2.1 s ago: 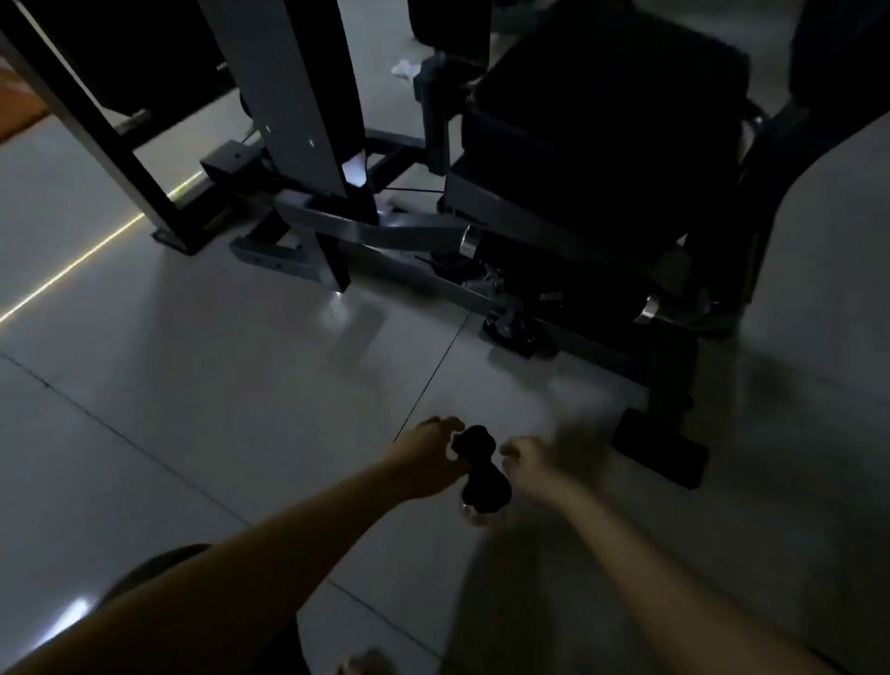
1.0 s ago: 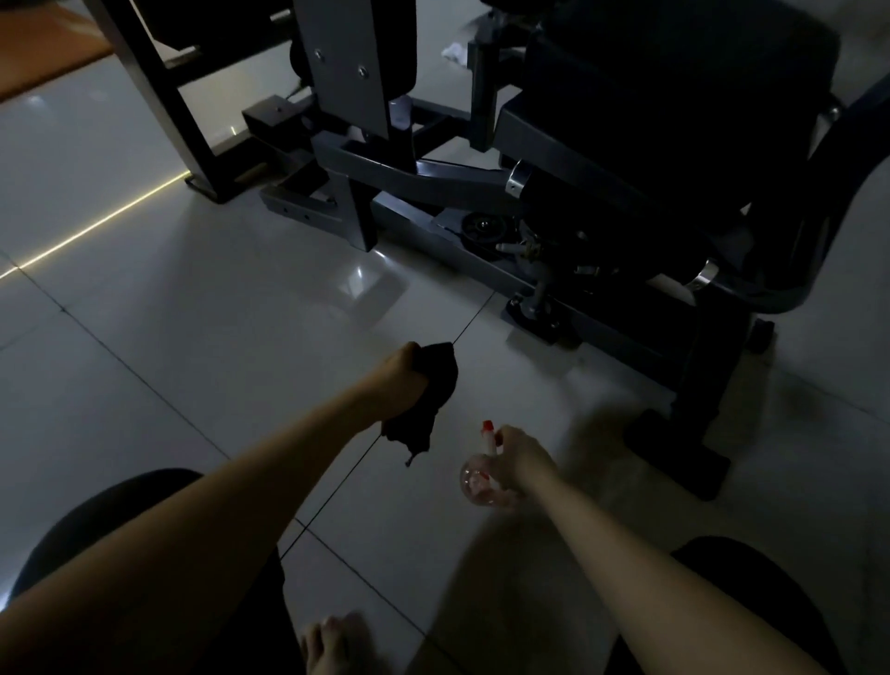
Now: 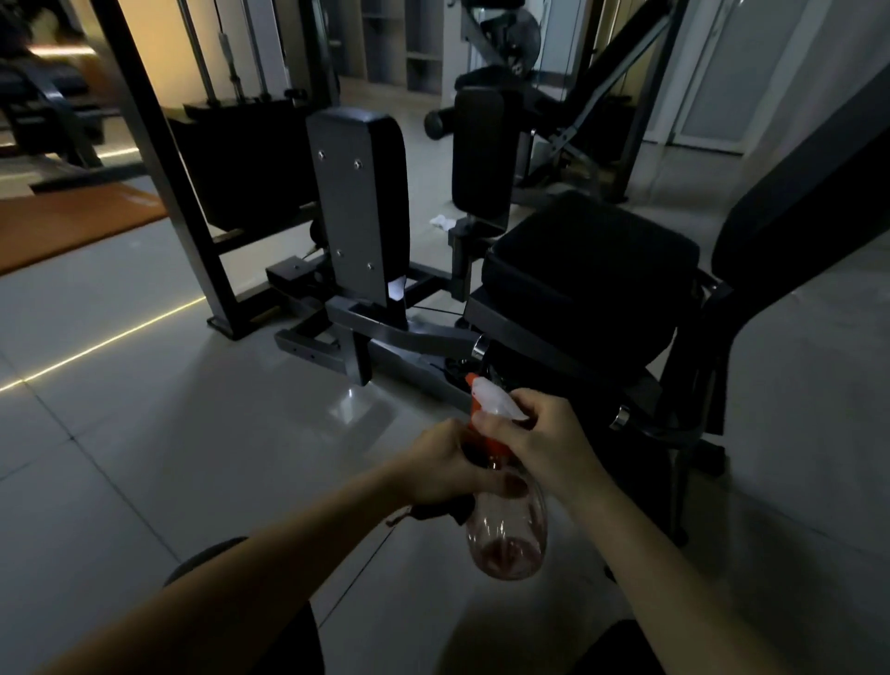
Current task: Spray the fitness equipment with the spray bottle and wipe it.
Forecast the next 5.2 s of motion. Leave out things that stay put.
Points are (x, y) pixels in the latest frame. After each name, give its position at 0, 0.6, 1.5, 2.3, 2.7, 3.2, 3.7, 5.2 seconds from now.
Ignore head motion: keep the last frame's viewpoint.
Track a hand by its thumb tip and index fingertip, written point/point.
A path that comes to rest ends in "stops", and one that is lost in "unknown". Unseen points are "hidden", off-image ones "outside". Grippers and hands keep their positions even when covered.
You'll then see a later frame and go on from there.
clear pink spray bottle with red and white nozzle: (505, 501) (569, 504) (743, 496) (859, 609) outside (774, 581) (648, 563) (519, 508)
black cloth: (442, 508) (429, 485) (479, 433) (516, 434) (512, 434) (506, 435) (501, 475) (436, 461)
left hand: (517, 480)/(512, 460) (489, 440)/(489, 445) (509, 386)/(502, 395) (538, 365)/(531, 390) (539, 368)/(527, 390) (540, 369)/(528, 386) (517, 426)/(517, 457) (434, 432)/(439, 429)
right hand: (476, 414)/(486, 419) (519, 412)/(504, 380) (624, 396)/(605, 354) (741, 479)/(722, 470) (803, 459)/(779, 407) (732, 465)/(729, 462) (623, 516)/(640, 535) (503, 473)/(526, 469)

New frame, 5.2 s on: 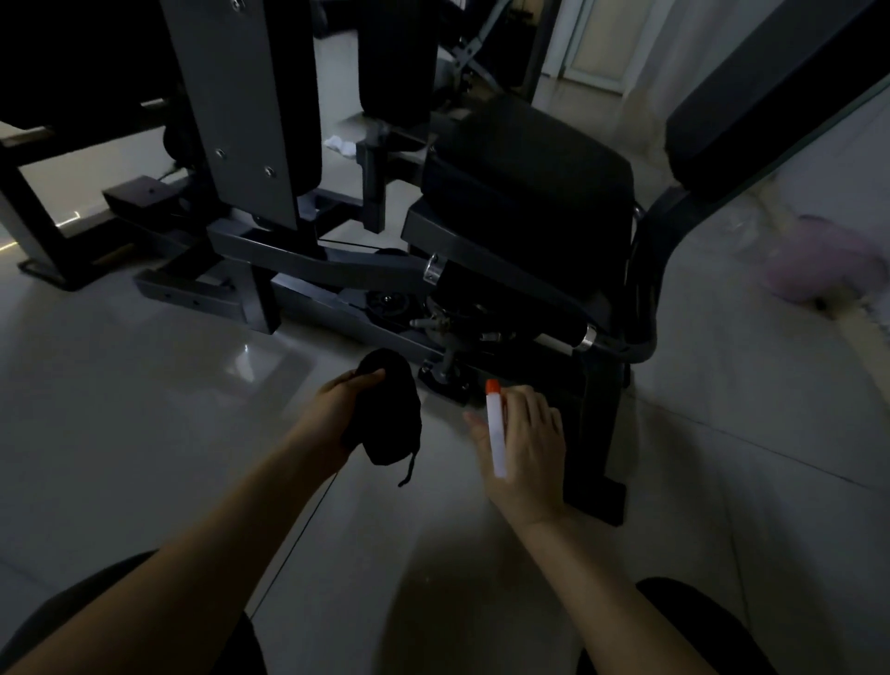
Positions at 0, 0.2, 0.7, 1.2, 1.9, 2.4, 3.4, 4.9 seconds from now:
clear pink spray bottle with red and white nozzle: (501, 445) (482, 430) (470, 420) (533, 461) (485, 529) (436, 523) stops
black cloth: (389, 408) (382, 403) (371, 395) (403, 412) (409, 423) (423, 436) (399, 345) (465, 302)
left hand: (385, 374)/(387, 371) (376, 370)/(381, 366) (359, 360)/(366, 354) (393, 374)/(402, 370) (414, 402)/(421, 391) (419, 394)/(429, 404) (384, 317)/(382, 306) (452, 281)/(461, 258)
right hand: (474, 410)/(492, 403) (457, 393)/(472, 397) (438, 385)/(455, 383) (528, 405)/(533, 417) (474, 467)/(488, 448) (445, 506)/(448, 517) (450, 343)/(448, 337) (485, 302)/(503, 295)

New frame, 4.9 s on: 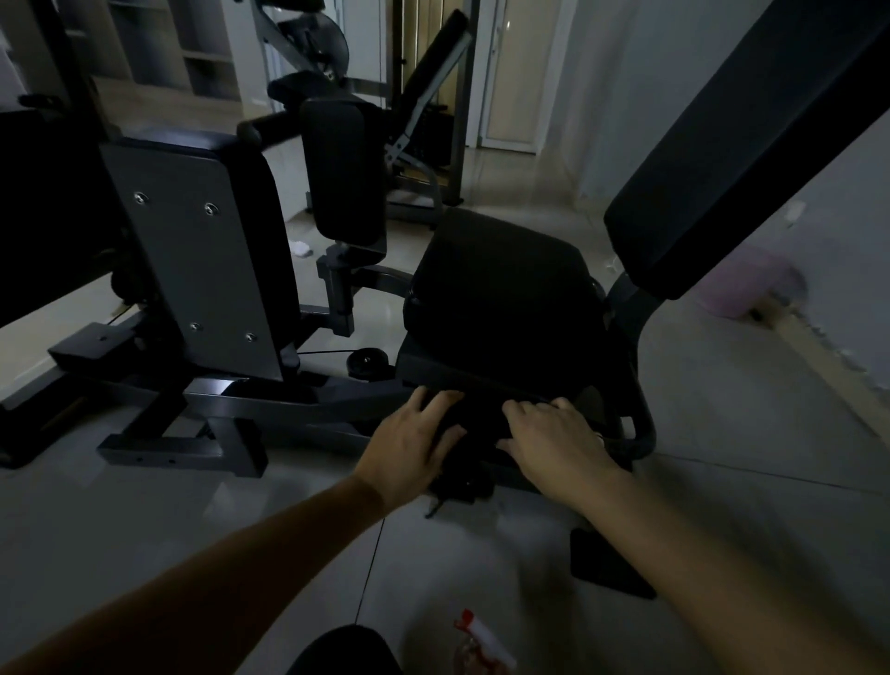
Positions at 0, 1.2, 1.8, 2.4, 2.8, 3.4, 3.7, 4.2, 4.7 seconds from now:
left hand: (461, 425)/(462, 394) (442, 386)/(439, 410) (469, 407)/(462, 401) (484, 386)/(466, 408) (463, 427)/(459, 405) (480, 426)/(472, 408) (474, 459)/(466, 448) (480, 431)/(469, 420) (481, 442)/(474, 410)
right hand: (494, 433)/(508, 420) (494, 434)/(504, 415) (493, 433)/(504, 414) (496, 434)/(506, 412) (500, 439)/(509, 421) (512, 445)/(516, 431) (514, 432)/(508, 405) (512, 438)/(511, 409) (507, 432)/(510, 409)

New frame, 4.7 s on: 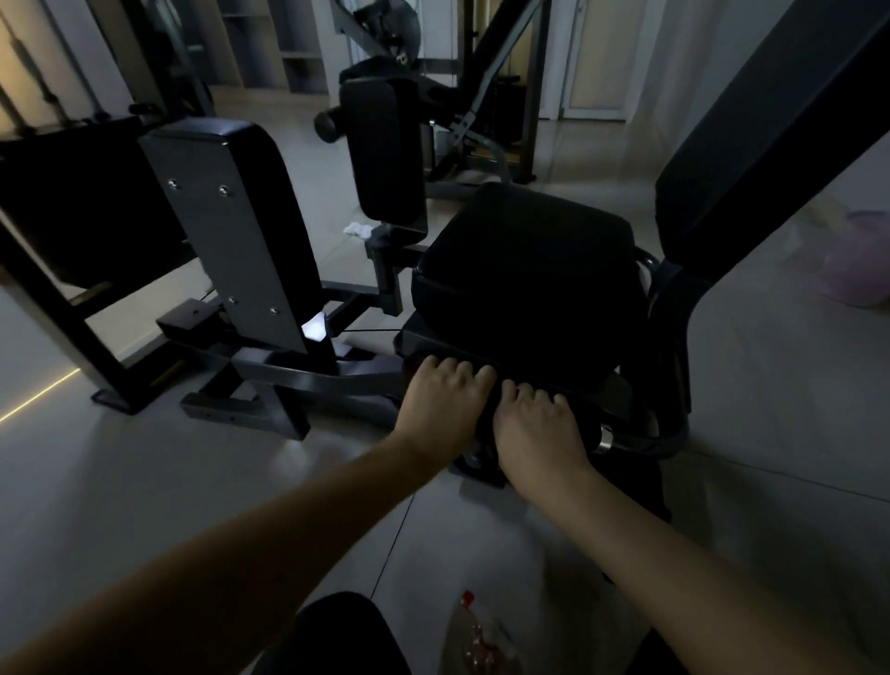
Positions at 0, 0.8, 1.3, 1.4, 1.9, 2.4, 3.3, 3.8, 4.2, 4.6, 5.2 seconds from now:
black cloth: (488, 418) (488, 414) (447, 416) (435, 410) (518, 349) (482, 415) (498, 459) (476, 418) (489, 449) (480, 417) (488, 410)
left hand: (483, 425)/(478, 391) (489, 399)/(477, 386) (419, 409)/(430, 362) (409, 388)/(425, 370) (466, 281)/(490, 267) (441, 384)/(458, 387) (435, 346)/(441, 365) (424, 350)/(438, 369) (427, 351)/(431, 364) (427, 352)/(433, 367) (430, 360)/(448, 370)
right hand: (505, 416)/(512, 393) (501, 425)/(510, 412) (479, 380)/(486, 351) (467, 394)/(466, 376) (564, 254)/(565, 266) (468, 438)/(491, 384) (480, 426)/(492, 419) (496, 425)/(495, 404) (446, 412)/(455, 391) (486, 417)/(497, 394) (516, 426)/(514, 407)

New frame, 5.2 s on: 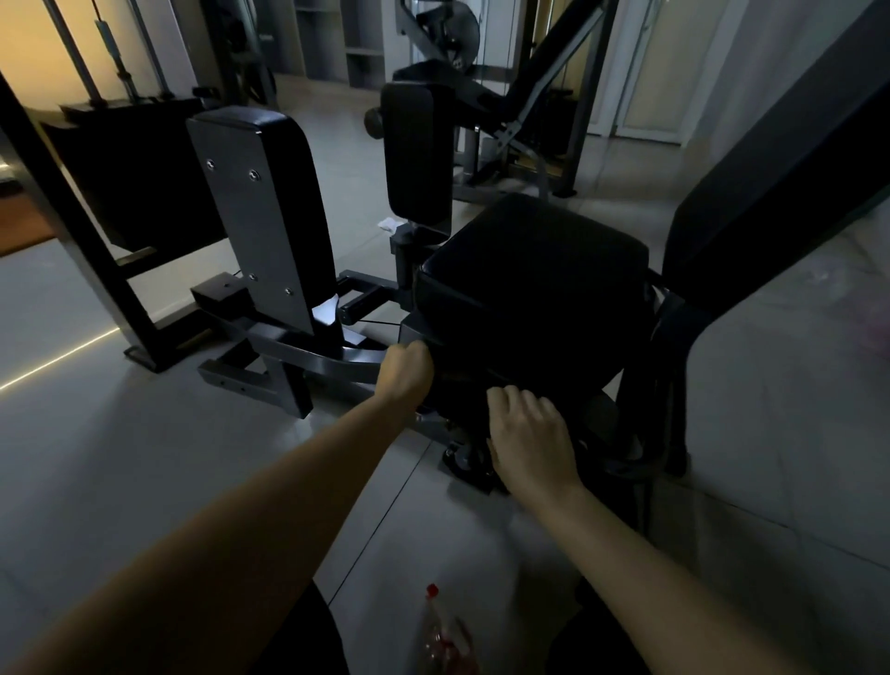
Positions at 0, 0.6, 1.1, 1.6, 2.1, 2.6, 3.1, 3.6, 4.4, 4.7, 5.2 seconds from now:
black cloth: (470, 411) (471, 456) (499, 475) (495, 474) (490, 464) (473, 417) (493, 397) (460, 440) (451, 431) (450, 420) (533, 388)
left hand: (422, 356)/(439, 368) (422, 355)/(431, 366) (424, 359)/(432, 370) (442, 369)/(429, 384) (425, 358)/(427, 381) (421, 352)/(432, 369) (414, 424)/(427, 421) (372, 381)/(387, 380) (432, 354)/(419, 387) (434, 360)/(421, 371) (501, 334)/(489, 349)
right hand: (496, 430)/(495, 412) (456, 412)/(471, 403) (466, 447)/(482, 433) (477, 444)/(488, 431) (487, 431)/(497, 417) (462, 424)/(490, 409) (418, 316)/(413, 362) (401, 408)/(423, 407) (479, 416)/(489, 398) (488, 418)/(495, 405) (605, 377)/(612, 390)

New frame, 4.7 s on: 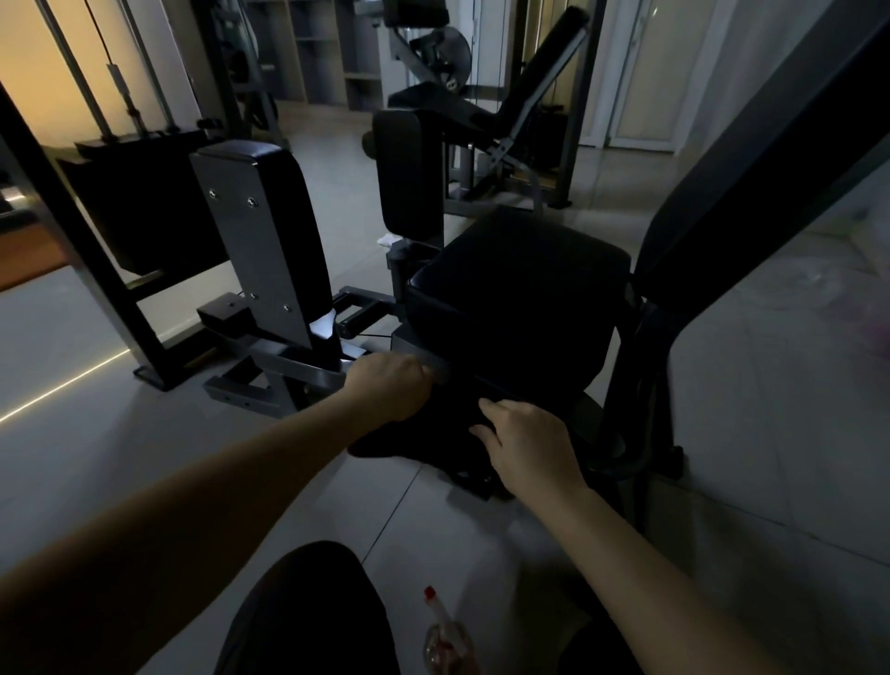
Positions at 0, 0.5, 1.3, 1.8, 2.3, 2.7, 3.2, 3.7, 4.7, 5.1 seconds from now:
black cloth: (438, 425) (512, 390) (564, 469) (561, 472) (556, 470) (563, 472) (562, 476) (571, 478) (565, 490) (555, 484)
left hand: (423, 369)/(412, 379) (482, 341)/(470, 355) (563, 480)/(538, 444) (539, 448)/(534, 440) (577, 462)/(532, 433) (566, 417)/(539, 441) (581, 447)/(543, 432) (583, 444)/(542, 439) (581, 438)/(543, 445) (549, 449)/(553, 426)
right hand: (473, 421)/(480, 409) (577, 378)/(585, 390) (571, 498)/(569, 501) (574, 455)/(548, 492) (565, 482)/(554, 480) (574, 464)/(555, 471) (570, 492)/(551, 483) (567, 493)/(552, 486) (576, 476)/(554, 468) (554, 485)/(544, 484)

